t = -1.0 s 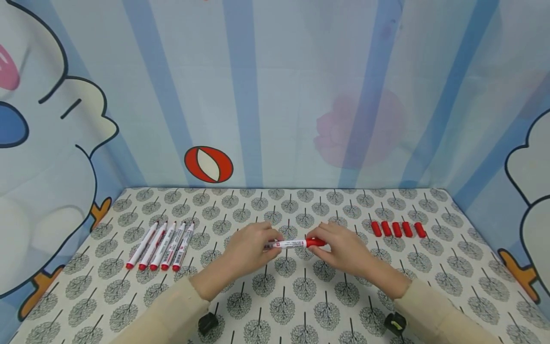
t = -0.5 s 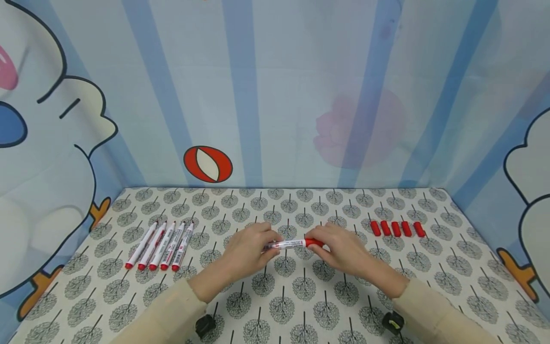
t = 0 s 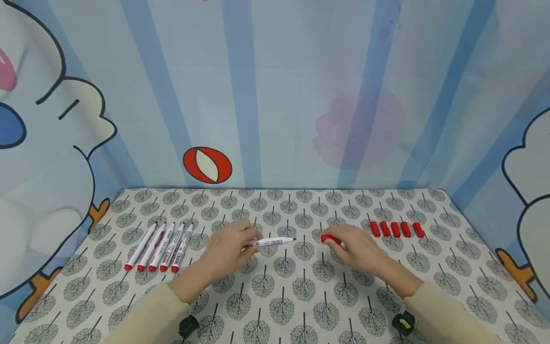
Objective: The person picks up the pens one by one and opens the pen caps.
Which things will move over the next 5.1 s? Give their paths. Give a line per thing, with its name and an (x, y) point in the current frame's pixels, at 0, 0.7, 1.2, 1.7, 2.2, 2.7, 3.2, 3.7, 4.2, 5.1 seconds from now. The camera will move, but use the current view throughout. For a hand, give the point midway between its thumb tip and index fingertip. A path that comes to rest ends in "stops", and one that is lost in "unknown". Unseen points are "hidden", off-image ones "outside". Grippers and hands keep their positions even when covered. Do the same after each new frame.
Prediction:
white marker pen body: (270, 242) (255, 240) (240, 234) (226, 233) (211, 230) (204, 233) (203, 236) (201, 237) stops
left hand: (262, 239) (249, 240) (235, 236) (224, 235) (210, 232) (203, 242) (205, 244) (202, 244) (199, 245) (200, 239)

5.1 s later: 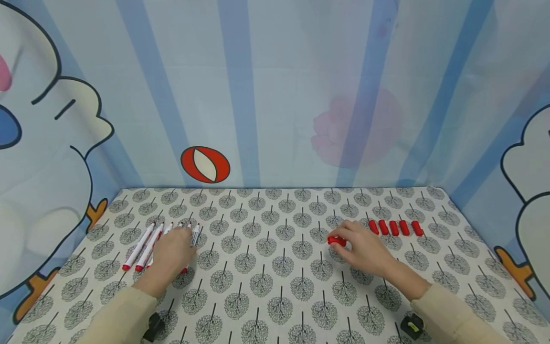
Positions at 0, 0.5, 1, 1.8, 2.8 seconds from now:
red pen cap: (336, 240) (342, 235) (360, 223) (412, 211) (431, 224)
left hand: (198, 239) (205, 234) (216, 232) (223, 234) (230, 237)
right hand: (325, 237) (333, 231) (349, 219) (397, 210) (418, 224)

